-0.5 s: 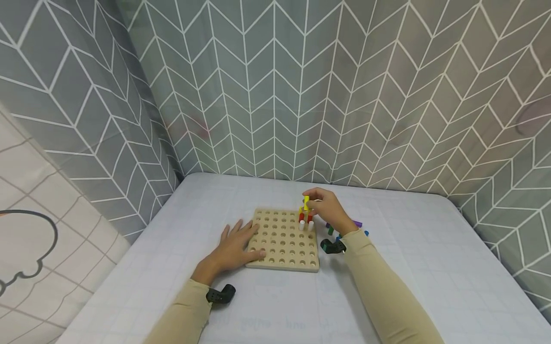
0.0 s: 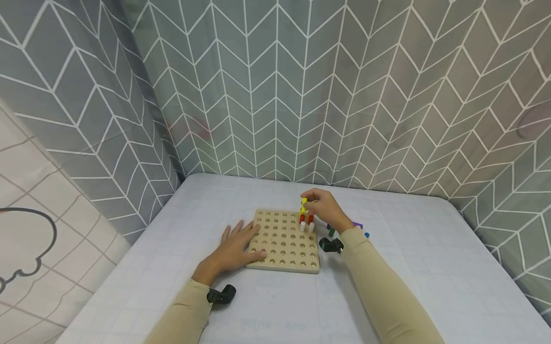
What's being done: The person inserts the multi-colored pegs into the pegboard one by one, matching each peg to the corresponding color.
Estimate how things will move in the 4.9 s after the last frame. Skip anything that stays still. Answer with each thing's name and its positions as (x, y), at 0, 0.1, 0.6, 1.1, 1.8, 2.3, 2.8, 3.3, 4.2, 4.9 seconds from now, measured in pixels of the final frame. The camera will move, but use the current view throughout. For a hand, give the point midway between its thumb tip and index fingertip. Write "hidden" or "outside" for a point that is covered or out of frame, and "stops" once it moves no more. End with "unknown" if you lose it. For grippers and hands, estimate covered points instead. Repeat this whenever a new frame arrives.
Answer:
yellow peg: (304, 204) (303, 204) (296, 204) (295, 208) stops
right hand: (300, 202) (299, 201) (294, 200) (292, 206) (291, 206) (290, 209) (293, 204) (303, 205) (332, 228) (360, 235)

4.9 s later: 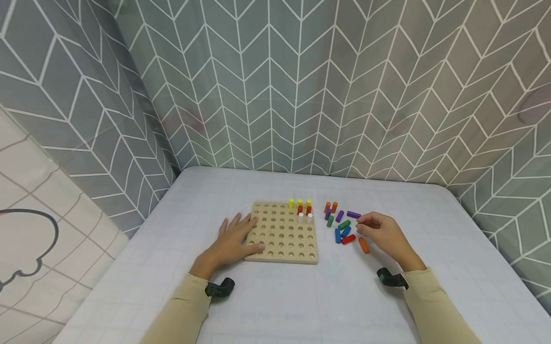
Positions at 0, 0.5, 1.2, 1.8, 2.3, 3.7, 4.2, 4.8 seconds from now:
orange peg: (364, 246) (364, 246) (364, 246) (362, 243) (361, 242) (342, 224) (332, 219) (326, 221)
right hand: (357, 226) (365, 234) (362, 242) (359, 245) (359, 240) (340, 220) (330, 215) (325, 217)

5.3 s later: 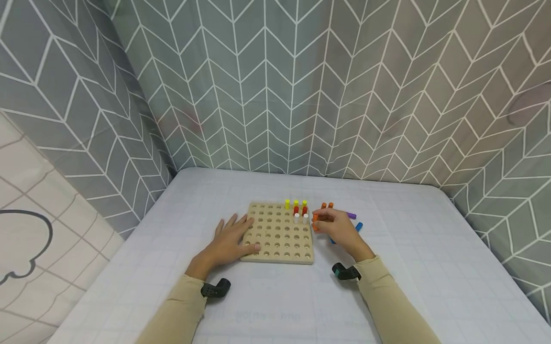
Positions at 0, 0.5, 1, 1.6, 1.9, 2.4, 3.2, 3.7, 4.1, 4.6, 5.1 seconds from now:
right hand: (313, 221) (307, 225) (305, 225) (304, 224) (304, 224) (304, 225) (305, 224) (313, 222) (338, 223) (347, 230) (346, 239)

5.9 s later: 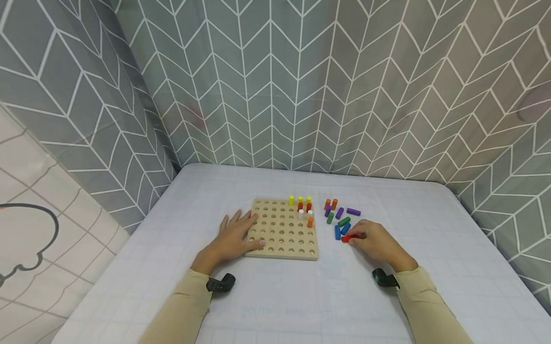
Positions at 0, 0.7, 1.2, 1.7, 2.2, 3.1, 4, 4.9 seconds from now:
red peg: (348, 238) (351, 228) (352, 222) (352, 211) (351, 212) (333, 206) (310, 194) (298, 193)
right hand: (348, 241) (353, 233) (353, 226) (351, 213) (351, 209) (333, 202) (311, 192) (297, 190)

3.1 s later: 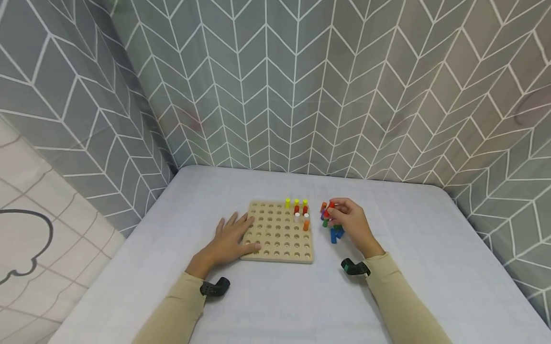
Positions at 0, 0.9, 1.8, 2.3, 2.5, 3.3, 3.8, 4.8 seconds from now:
red peg: (329, 210) (307, 198) (294, 197) (293, 200) (292, 201) (288, 209) stops
right hand: (329, 206) (307, 195) (294, 193) (292, 197) (290, 198) (285, 207) (284, 208) (312, 200)

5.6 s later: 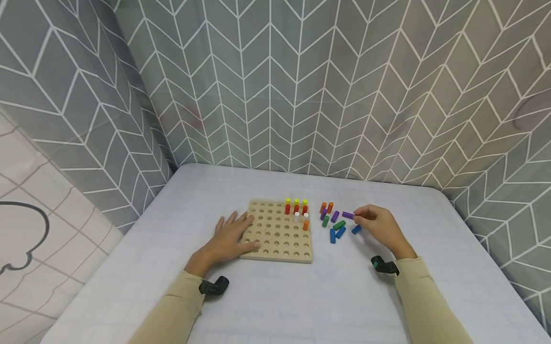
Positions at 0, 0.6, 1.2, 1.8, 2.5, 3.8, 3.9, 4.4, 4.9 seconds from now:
blue peg: (356, 229) (357, 229) (356, 230) (355, 230) (359, 219) (339, 216) (336, 217) (327, 216) (322, 219)
right hand: (355, 217) (363, 228) (355, 232) (357, 232) (361, 219) (339, 213) (336, 213) (327, 212) (322, 217)

